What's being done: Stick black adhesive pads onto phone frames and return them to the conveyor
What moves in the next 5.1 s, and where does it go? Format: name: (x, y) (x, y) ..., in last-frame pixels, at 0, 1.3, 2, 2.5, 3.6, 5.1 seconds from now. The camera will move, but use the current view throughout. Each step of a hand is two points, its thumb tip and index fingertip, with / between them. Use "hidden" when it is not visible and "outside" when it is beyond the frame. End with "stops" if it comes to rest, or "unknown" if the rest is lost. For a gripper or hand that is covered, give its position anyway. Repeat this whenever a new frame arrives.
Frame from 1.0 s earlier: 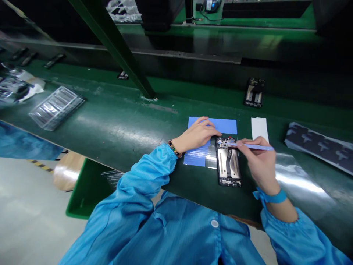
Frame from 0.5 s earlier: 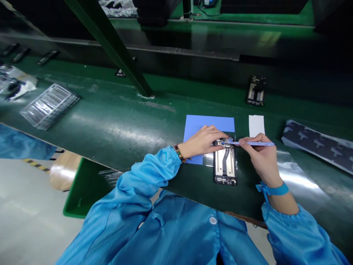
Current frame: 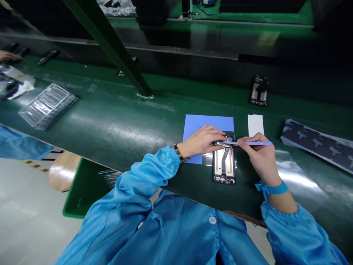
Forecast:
purple tweezers: (250, 144) (282, 151) (247, 189) (246, 188) (311, 141) (303, 186)
black phone frame: (224, 159) (222, 160) (222, 157) (222, 157) (222, 157) (221, 150)
clear sheet of black pads: (320, 144) (320, 144) (320, 144) (320, 144) (329, 143) (295, 178)
left hand: (223, 147)/(226, 141) (244, 155)/(249, 150) (214, 183)/(212, 182) (215, 183)/(214, 183) (225, 153)/(228, 154) (248, 188)/(247, 179)
right hand: (237, 141)/(248, 145) (268, 145)/(280, 150) (235, 183)/(243, 191) (234, 182)/(242, 189) (285, 139)/(294, 136) (297, 178)/(294, 168)

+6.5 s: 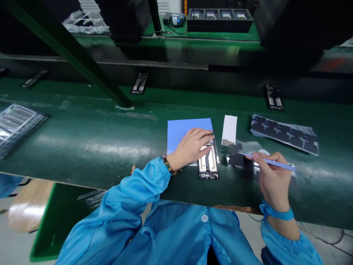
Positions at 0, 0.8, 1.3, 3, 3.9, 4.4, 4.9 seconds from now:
purple tweezers: (268, 161) (234, 147) (234, 147) (265, 139) (257, 132) (252, 132) (251, 131)
black phone frame: (208, 158) (208, 158) (207, 158) (210, 85) (233, 88) stops
black adhesive pad: (236, 155) (207, 145) (208, 146) hidden (234, 83) stops
left hand: (212, 150)/(215, 141) (203, 146)/(206, 137) (203, 146)/(205, 137) (204, 93)/(203, 91) (170, 107)/(168, 103) (170, 105)/(168, 102) (172, 105)/(170, 97)
right hand: (253, 154)/(263, 162) (221, 142)/(231, 148) (221, 142)/(230, 149) (255, 131)/(258, 138) (254, 126)/(242, 135) (255, 126)/(245, 134) (250, 126)/(240, 129)

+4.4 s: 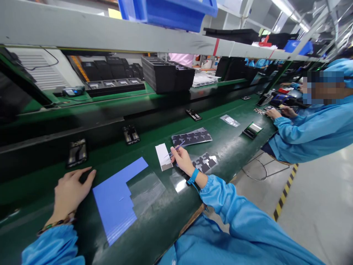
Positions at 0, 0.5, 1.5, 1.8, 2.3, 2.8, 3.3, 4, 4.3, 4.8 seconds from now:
purple tweezers: (174, 151) (174, 150) (176, 152) (177, 151) (179, 152) (172, 157) (170, 152) (156, 155) (150, 168) (145, 179)
black phone frame: (78, 152) (78, 152) (94, 147) (94, 148) (81, 141) (94, 162) (110, 189) (161, 202) (165, 205) (167, 208)
left hand: (93, 171)/(91, 169) (95, 171)/(91, 163) (102, 151)/(92, 150) (101, 153)/(88, 149) (92, 149)/(70, 141) unknown
right hand: (171, 147)/(173, 154) (169, 149)/(169, 153) (170, 150)/(170, 155) (173, 148)/(172, 153) (175, 147)/(174, 151) (166, 156)/(169, 155) (166, 156)/(168, 151) (151, 156)/(154, 155) (141, 172)/(149, 170) (136, 183)/(146, 178)

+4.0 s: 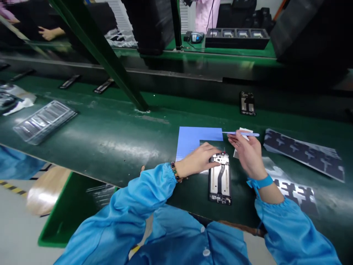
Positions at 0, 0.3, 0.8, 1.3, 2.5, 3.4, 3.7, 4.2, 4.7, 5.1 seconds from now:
purple tweezers: (242, 134) (228, 142) (218, 147) (246, 162) (248, 150) (260, 155) (260, 155) (275, 160) (246, 203) (245, 204)
black phone frame: (220, 178) (221, 183) (221, 186) (220, 177) (220, 176) (221, 178) (221, 178) (221, 178) (218, 174) (218, 174)
left hand: (220, 165)/(224, 156) (223, 169)/(224, 158) (224, 170)/(222, 160) (217, 163)/(218, 155) (220, 165)/(220, 164) (235, 176)/(235, 164) (235, 176)/(234, 163) (234, 175)/(233, 160) (213, 201)/(212, 201) (212, 201)/(211, 200)
right hand: (237, 131)/(236, 132) (219, 140)/(224, 142) (210, 145)/(218, 147) (235, 160)/(245, 164) (239, 147)/(248, 149) (247, 151)/(257, 155) (247, 151)/(258, 155) (258, 158)/(272, 164) (233, 197)/(242, 205) (234, 198)/(243, 205)

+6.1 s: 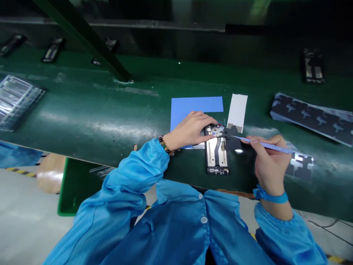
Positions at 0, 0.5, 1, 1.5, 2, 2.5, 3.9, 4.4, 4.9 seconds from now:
purple tweezers: (264, 144) (262, 147) (260, 147) (255, 146) (248, 146) (249, 147) (318, 128) (318, 127) (258, 112)
black phone frame: (217, 149) (218, 151) (218, 150) (218, 150) (217, 150) (218, 150) (215, 167) (210, 57) (210, 57)
black adhesive pad: (233, 138) (233, 136) (229, 137) (225, 138) (218, 138) (219, 138) (220, 154) (212, 50) (212, 50)
left hand: (216, 136)/(219, 125) (214, 137)/(218, 134) (214, 137)/(218, 131) (213, 136)/(221, 128) (213, 137)/(220, 126) (213, 137)/(219, 127) (199, 173)/(213, 177) (191, 73)/(194, 73) (177, 85)/(175, 82)
right hand: (253, 139)/(267, 146) (252, 138)/(264, 148) (249, 138)/(260, 148) (245, 139)/(256, 148) (235, 139)/(247, 147) (235, 139)/(247, 148) (308, 120)/(311, 121) (312, 118)/(304, 119) (248, 120)/(243, 110)

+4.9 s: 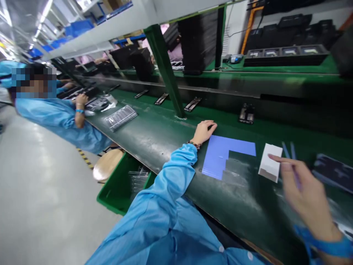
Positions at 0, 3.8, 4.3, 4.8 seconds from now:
purple tweezers: (292, 163) (251, 159) (252, 157) (263, 158)
left hand: (217, 126)/(216, 124) (262, 164)/(244, 169) (259, 162)/(244, 165) (245, 143)/(241, 160)

